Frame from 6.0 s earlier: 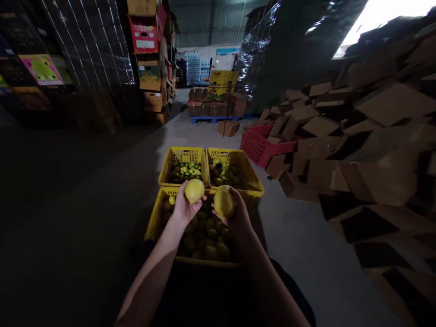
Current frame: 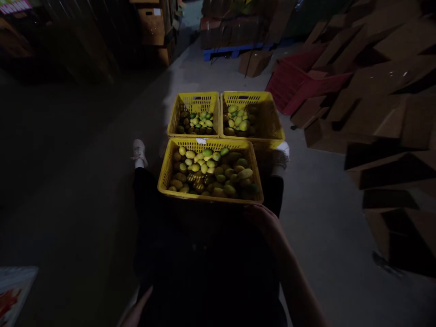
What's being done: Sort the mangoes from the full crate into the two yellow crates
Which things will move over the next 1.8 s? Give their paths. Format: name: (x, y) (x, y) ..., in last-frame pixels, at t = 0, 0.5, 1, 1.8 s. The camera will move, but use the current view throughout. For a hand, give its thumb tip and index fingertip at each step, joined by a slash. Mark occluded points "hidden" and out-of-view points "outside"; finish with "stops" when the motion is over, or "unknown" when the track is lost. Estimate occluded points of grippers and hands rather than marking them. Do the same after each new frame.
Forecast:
right hand: (253, 206)/(252, 205) (251, 206)/(249, 206) (237, 203)/(236, 204) unknown

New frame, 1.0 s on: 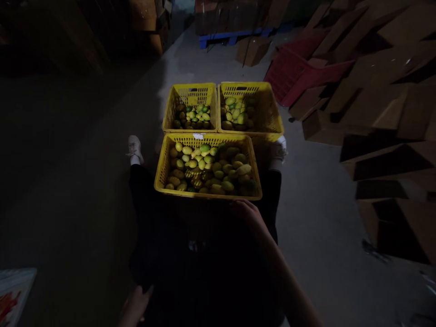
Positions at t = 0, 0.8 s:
left hand: (155, 281)/(152, 301) (162, 255)/(152, 274)

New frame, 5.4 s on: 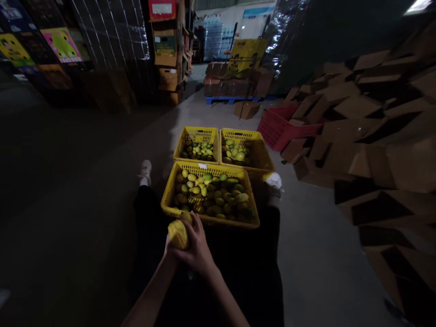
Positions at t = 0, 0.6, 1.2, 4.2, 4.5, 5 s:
wrinkled yellow mango: (178, 234) (205, 225) (207, 223) hidden hidden hidden
left hand: (179, 225)/(185, 225) (185, 224)/(180, 204) (180, 218)/(180, 212) (183, 209)/(183, 213) (183, 210)/(185, 211) (179, 212)/(182, 209)
right hand: (173, 249)/(180, 222) (198, 232)/(211, 217) (212, 227)/(210, 217) (209, 233)/(208, 235) (216, 208)/(214, 209) (218, 204)/(218, 201)

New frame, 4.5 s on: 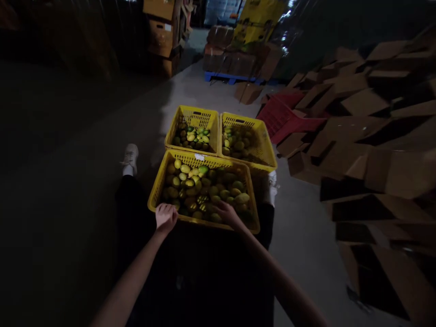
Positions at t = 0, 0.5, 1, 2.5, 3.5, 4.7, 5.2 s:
small green mango: hidden hidden hidden (271, 171) (225, 172) hidden (194, 171)
long pale yellow mango: (242, 198) (242, 198) hidden (246, 198) (195, 169) (199, 172) (210, 172)
left hand: (174, 209)/(176, 209) (169, 214)/(173, 209) (131, 245)/(138, 241) (243, 204)/(240, 200) (189, 161)/(199, 158) (195, 170)/(198, 167) (192, 163)/(195, 174)
right hand: (212, 208)/(209, 207) (214, 201)/(214, 198) unknown

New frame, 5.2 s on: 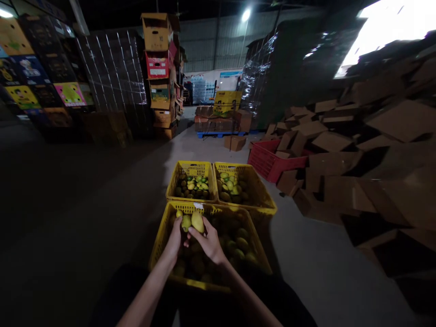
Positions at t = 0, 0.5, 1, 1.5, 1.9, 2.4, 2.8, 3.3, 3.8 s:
small green mango: (187, 222) (187, 220) (187, 217) (186, 214) (184, 215) (185, 216) (185, 218) (186, 216) (203, 274)
long pale yellow mango: (198, 222) (202, 226) (201, 222) (198, 218) (199, 221) (197, 222) (198, 225) (201, 218) (226, 230)
right hand: (188, 228)/(191, 218) (192, 229)/(193, 222) (201, 219)/(200, 218) (204, 217)/(202, 215) (199, 224)/(197, 217) (202, 222)/(199, 219) (202, 219)/(198, 220) (197, 225)/(200, 212) (224, 217)/(220, 219)

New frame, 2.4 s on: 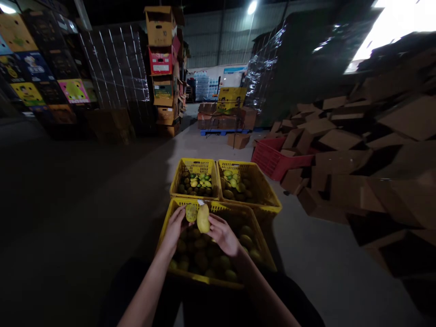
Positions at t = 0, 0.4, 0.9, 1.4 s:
small green mango: (191, 213) (191, 214) (192, 212) (208, 269)
long pale yellow mango: (203, 218) (204, 221) (207, 214) (232, 226)
left hand: (188, 209)/(188, 207) (197, 217)/(193, 211) (201, 221)/(194, 209) (218, 285)/(211, 276)
right hand: (208, 218)/(205, 215) (208, 215)/(203, 217) (202, 221)/(206, 208) (229, 214)/(225, 216)

